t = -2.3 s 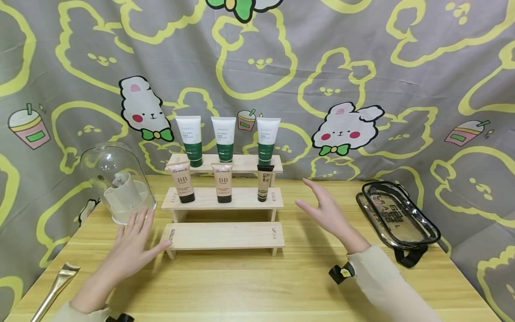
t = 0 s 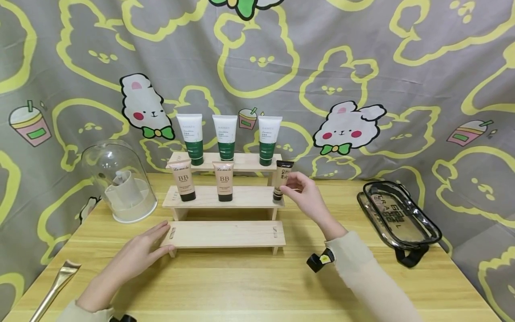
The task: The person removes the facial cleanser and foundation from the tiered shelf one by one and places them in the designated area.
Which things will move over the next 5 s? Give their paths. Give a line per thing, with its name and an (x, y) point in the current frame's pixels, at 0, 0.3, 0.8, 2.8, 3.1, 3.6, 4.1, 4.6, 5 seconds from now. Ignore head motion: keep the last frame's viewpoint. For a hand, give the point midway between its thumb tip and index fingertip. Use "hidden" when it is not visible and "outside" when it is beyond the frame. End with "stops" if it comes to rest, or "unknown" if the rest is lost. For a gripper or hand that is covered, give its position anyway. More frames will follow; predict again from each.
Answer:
slim beige and black foundation tube: (281, 180) (299, 176) (309, 183) (303, 198) stops
right hand: (283, 184) (301, 180) (310, 187) (306, 197) (307, 198) (314, 183) (294, 171) (250, 185) (234, 187)

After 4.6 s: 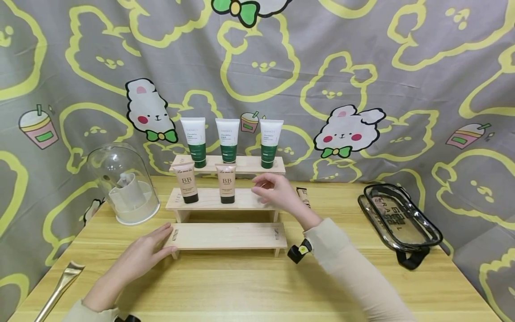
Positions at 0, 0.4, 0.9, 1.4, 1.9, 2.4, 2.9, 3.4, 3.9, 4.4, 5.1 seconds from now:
pink BB cream tube: (227, 183) (227, 183) (226, 183) (226, 184) (234, 185) (262, 178) (304, 175) (327, 183) (332, 191) (327, 195) (321, 199)
right hand: (252, 187) (236, 189) (229, 190) (229, 190) (236, 190) (264, 185) (305, 182) (329, 188) (336, 196) (331, 198) (325, 200)

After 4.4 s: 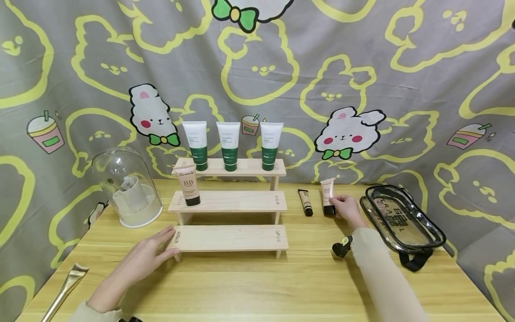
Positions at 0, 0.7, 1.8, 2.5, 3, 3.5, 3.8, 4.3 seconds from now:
right hand: (333, 200) (326, 201) (330, 203) (333, 193) (317, 170) (275, 171) (245, 180) (211, 187)

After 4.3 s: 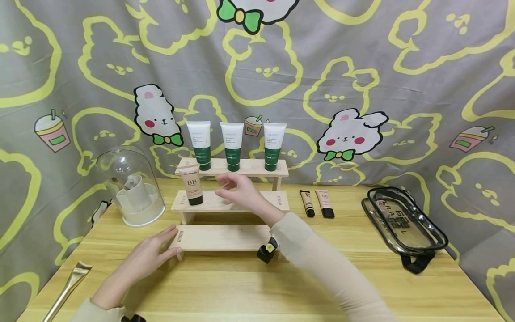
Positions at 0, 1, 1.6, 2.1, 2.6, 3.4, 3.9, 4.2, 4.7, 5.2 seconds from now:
pink BB cream tube: (192, 185) (192, 185) (192, 185) (194, 187) (219, 183) (278, 189) (325, 190) (348, 190) (347, 199) (344, 202)
right hand: (214, 187) (194, 186) (193, 188) (196, 189) (220, 186) (281, 192) (327, 193) (351, 194) (352, 201) (349, 202)

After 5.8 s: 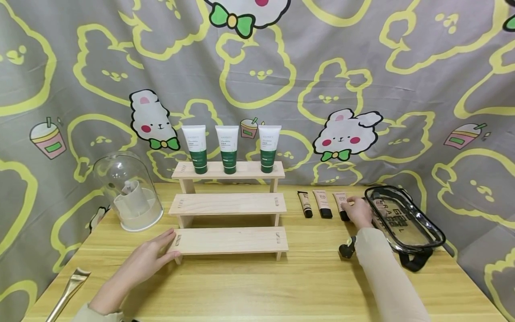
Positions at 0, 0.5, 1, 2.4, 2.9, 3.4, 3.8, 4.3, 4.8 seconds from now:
white and green facial cleanser tube: (269, 148) (269, 148) (269, 148) (269, 148) (269, 148) (270, 149) (277, 150) (297, 167) (312, 203)
right hand: (347, 203) (346, 203) (343, 193) (274, 148) (271, 147) (272, 148) (280, 148) (301, 166) (317, 202)

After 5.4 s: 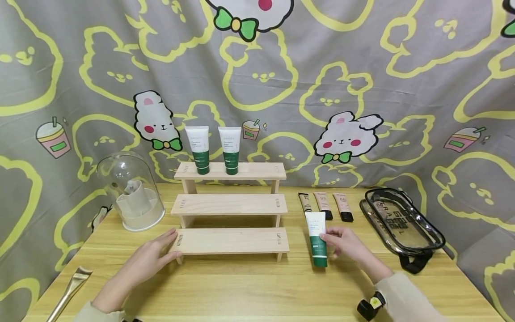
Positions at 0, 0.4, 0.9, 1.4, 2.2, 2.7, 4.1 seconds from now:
white and green facial cleanser tube: (318, 239) (316, 250) (317, 253) stops
right hand: (321, 237) (319, 247) (319, 251) (321, 247) (327, 238) (316, 199) (237, 136)

